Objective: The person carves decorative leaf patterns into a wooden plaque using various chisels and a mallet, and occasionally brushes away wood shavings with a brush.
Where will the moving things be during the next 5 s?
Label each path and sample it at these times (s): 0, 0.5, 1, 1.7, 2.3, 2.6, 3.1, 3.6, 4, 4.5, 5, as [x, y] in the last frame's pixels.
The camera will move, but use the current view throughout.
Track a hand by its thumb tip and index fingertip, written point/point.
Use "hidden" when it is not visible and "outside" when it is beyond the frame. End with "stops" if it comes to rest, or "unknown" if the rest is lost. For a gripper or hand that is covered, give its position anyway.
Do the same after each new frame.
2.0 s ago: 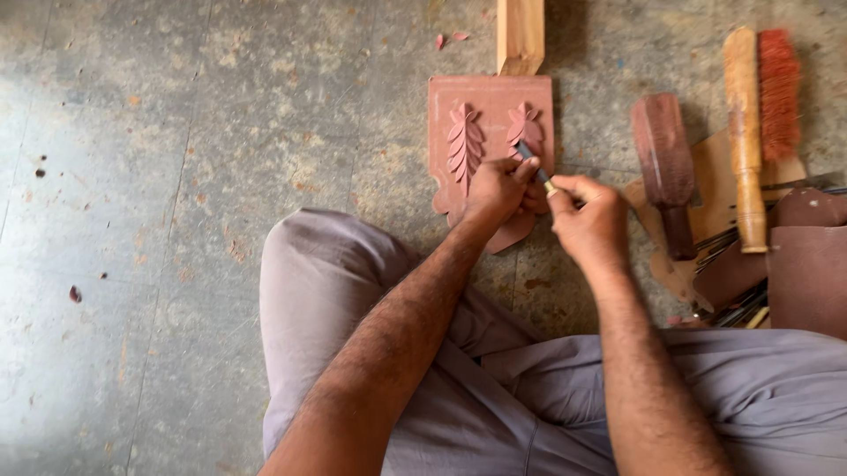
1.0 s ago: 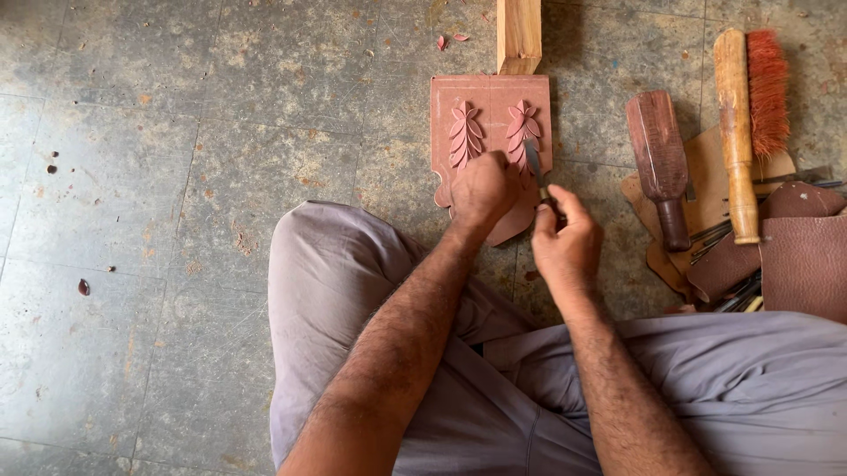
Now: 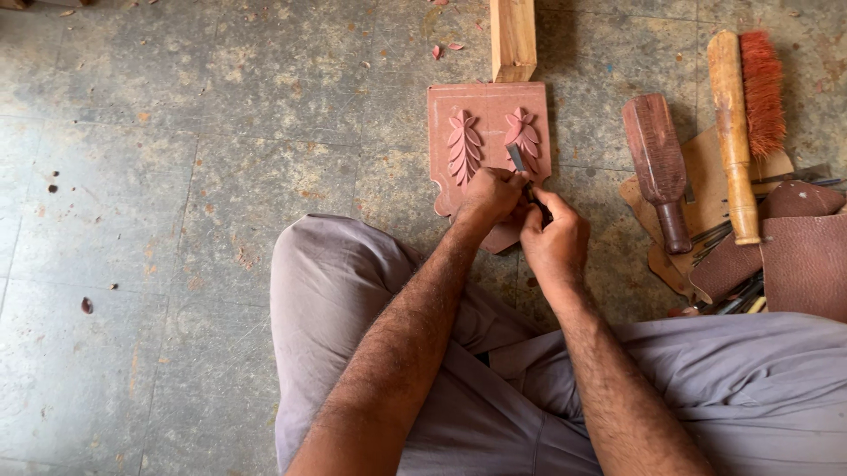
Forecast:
chisel with dark handle and brass ferrule: [529, 189] [528, 193] [555, 181] [587, 196] [534, 200] [567, 183] [571, 189] [581, 208] [587, 199] [607, 112] [583, 155]
left hand: [525, 175]/[523, 190] [526, 178]/[524, 195] [526, 183]/[513, 156] [550, 246]/[531, 252] [529, 214]/[516, 204] [539, 205]/[529, 220] [532, 232]/[510, 186] [518, 215]/[516, 171] [524, 220]/[510, 192] [523, 222]/[512, 214] [476, 173]/[464, 175]
right hand: [536, 206]/[539, 188] [533, 209]/[536, 191] [559, 193]/[563, 179] [586, 212]/[593, 194] [538, 219]/[537, 200] [567, 199]/[571, 179] [573, 206]/[579, 190] [580, 220]/[586, 206] [584, 216]/[592, 201] [611, 134]/[611, 113] [587, 172]/[592, 156]

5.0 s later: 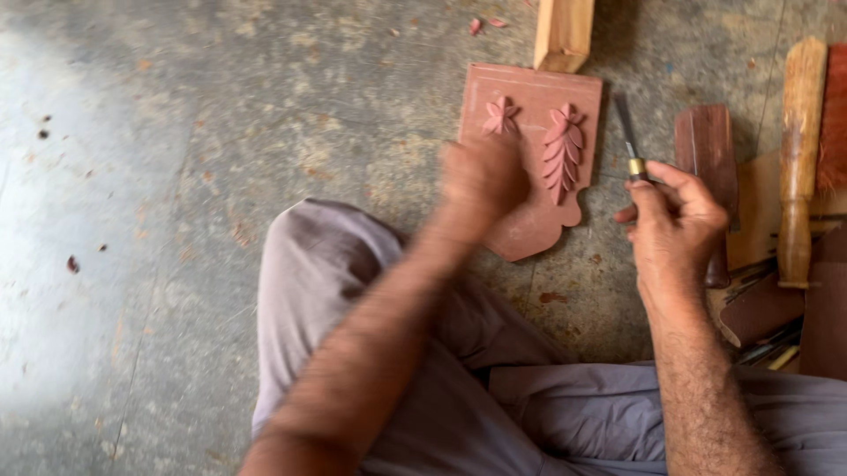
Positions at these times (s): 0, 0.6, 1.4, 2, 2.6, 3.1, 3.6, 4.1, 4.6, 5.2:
chisel with dark handle and brass ferrule: [635, 164] [614, 157] [573, 219] [570, 216] [592, 202] [570, 223] [567, 218] [573, 212] [579, 205] [589, 189]
left hand: [509, 167]/[496, 167] [476, 108]/[454, 87] [569, 193]/[561, 215] [568, 194]/[556, 214] [562, 201]/[566, 180] [560, 181]/[542, 192] [565, 198]/[554, 215] [569, 188]/[557, 204] [575, 181]/[553, 202] [567, 169]/[541, 196]
right hand: [637, 184]/[646, 166] [618, 179]/[622, 159] [577, 242]/[583, 221] [576, 239]/[583, 221] [597, 224]/[601, 203] [574, 246]/[583, 226] [573, 242]/[582, 222] [580, 235]/[588, 215] [588, 220]/[594, 205] [599, 205]/[598, 194]

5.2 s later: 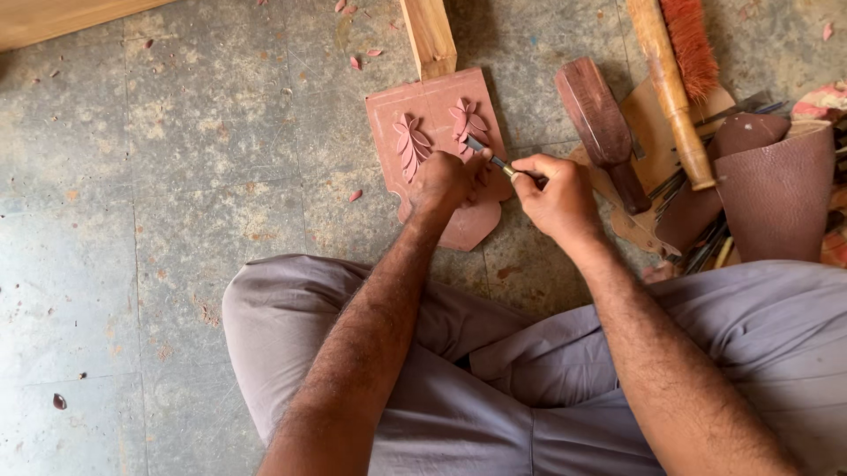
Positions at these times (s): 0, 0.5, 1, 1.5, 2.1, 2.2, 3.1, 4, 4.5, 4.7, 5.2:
chisel with dark handle and brass ferrule: [508, 171] [511, 178] [518, 134] [511, 200] [508, 197] [506, 196] [524, 170] [506, 191] [505, 198] stops
left hand: [488, 160]/[476, 190] [491, 168]/[459, 198] [485, 143]/[465, 172] [480, 168]/[468, 175] [495, 183]/[488, 200] [496, 179]/[490, 196] [475, 177]/[473, 154] [480, 207]/[463, 150] [467, 175]/[467, 182] [487, 180]/[486, 200] [491, 183]/[490, 196]
right hand: [516, 181]/[513, 172] [520, 180]/[518, 172] [528, 156]/[525, 140] [517, 210]/[517, 197] [517, 205]/[514, 194] [516, 208]/[513, 194] [527, 187]/[530, 170] [511, 209]/[515, 191] [507, 214]/[512, 197] stops

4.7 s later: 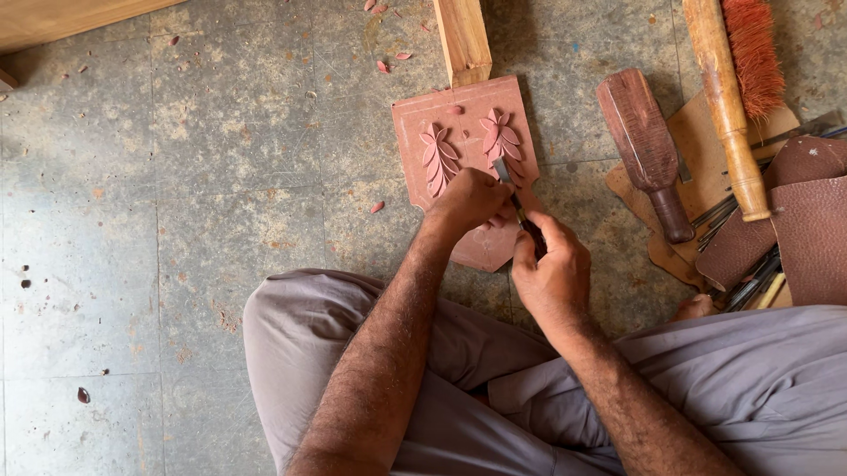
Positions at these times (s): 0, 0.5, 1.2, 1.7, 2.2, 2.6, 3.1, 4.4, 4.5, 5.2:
chisel with dark handle and brass ferrule: [519, 213] [519, 212] [523, 201] [532, 179] [526, 150] [532, 217] [526, 201] [547, 185] [544, 188] [524, 209]
left hand: [505, 186]/[503, 206] [510, 189]/[507, 202] [510, 180]/[504, 199] [517, 166]/[494, 208] [501, 164]/[480, 189] [477, 163]/[461, 143] [519, 185]/[513, 201] [489, 200]/[488, 149] [485, 194]/[489, 148] [514, 184]/[511, 199]
right hand: [526, 233]/[532, 213] [527, 233]/[532, 212] [531, 217]/[534, 198] [544, 187]/[543, 176] [535, 163]/[534, 148] [540, 233]/[540, 216] [538, 217]/[536, 202] [551, 199]/[554, 185] [547, 203]/[550, 187] [531, 230]/[536, 211]

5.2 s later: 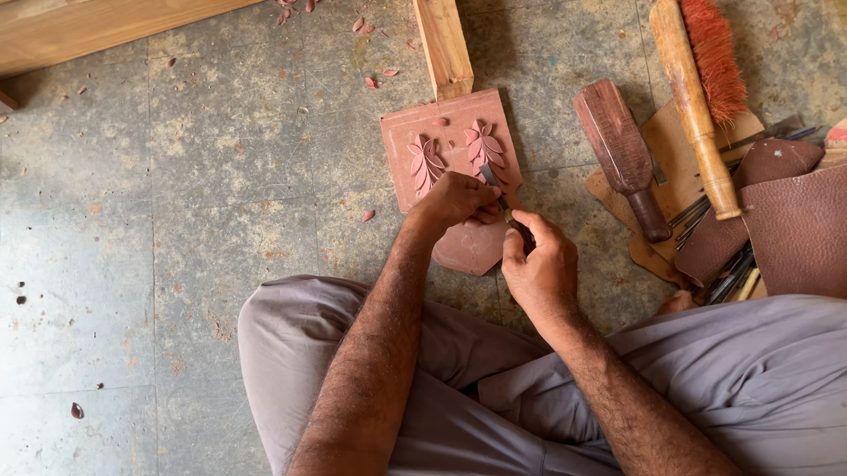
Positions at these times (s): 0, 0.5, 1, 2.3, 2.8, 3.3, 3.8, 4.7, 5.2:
chisel with dark handle and brass ferrule: [507, 213] [508, 209] [510, 203] [529, 190] [516, 208] [517, 204] [520, 199] [526, 195] [530, 186]
left hand: [497, 190]/[495, 205] [497, 186]/[495, 200] [496, 182]/[493, 199] [487, 187]/[480, 150] [494, 185]/[495, 202] [503, 186]/[500, 199] [503, 181]/[501, 194] [507, 180]/[504, 196] [508, 173]/[506, 192]
right hand: [514, 232]/[518, 213] [514, 227]/[518, 208] [517, 219]/[518, 203] [539, 201]/[542, 181] [522, 228]/[523, 211] [522, 222]/[524, 204] [527, 212]/[526, 198] [534, 208]/[534, 191] [539, 199]/[538, 182]

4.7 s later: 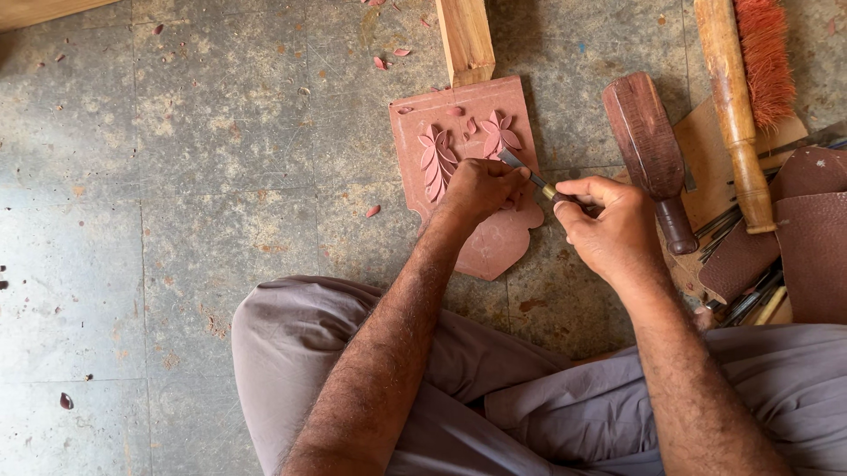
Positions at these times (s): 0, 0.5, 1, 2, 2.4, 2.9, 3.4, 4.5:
chisel with dark handle and brass ferrule: [548, 190] [553, 181] [558, 180] [559, 178] [563, 173] [563, 173] [600, 165] [548, 195]
left hand: [527, 172]/[522, 189] [529, 165]/[524, 185] [533, 167]/[530, 181] [532, 167]/[529, 182] [536, 165]/[528, 187] [532, 167]/[520, 192] [508, 185]/[495, 144] [531, 182]/[528, 196]
right hand: [558, 206]/[559, 187] [564, 197]/[563, 177] [571, 194]/[567, 177] [573, 190]/[568, 173] [580, 185]/[575, 168] [578, 185]/[572, 167] [615, 187]/[607, 169] [560, 209]/[558, 190]

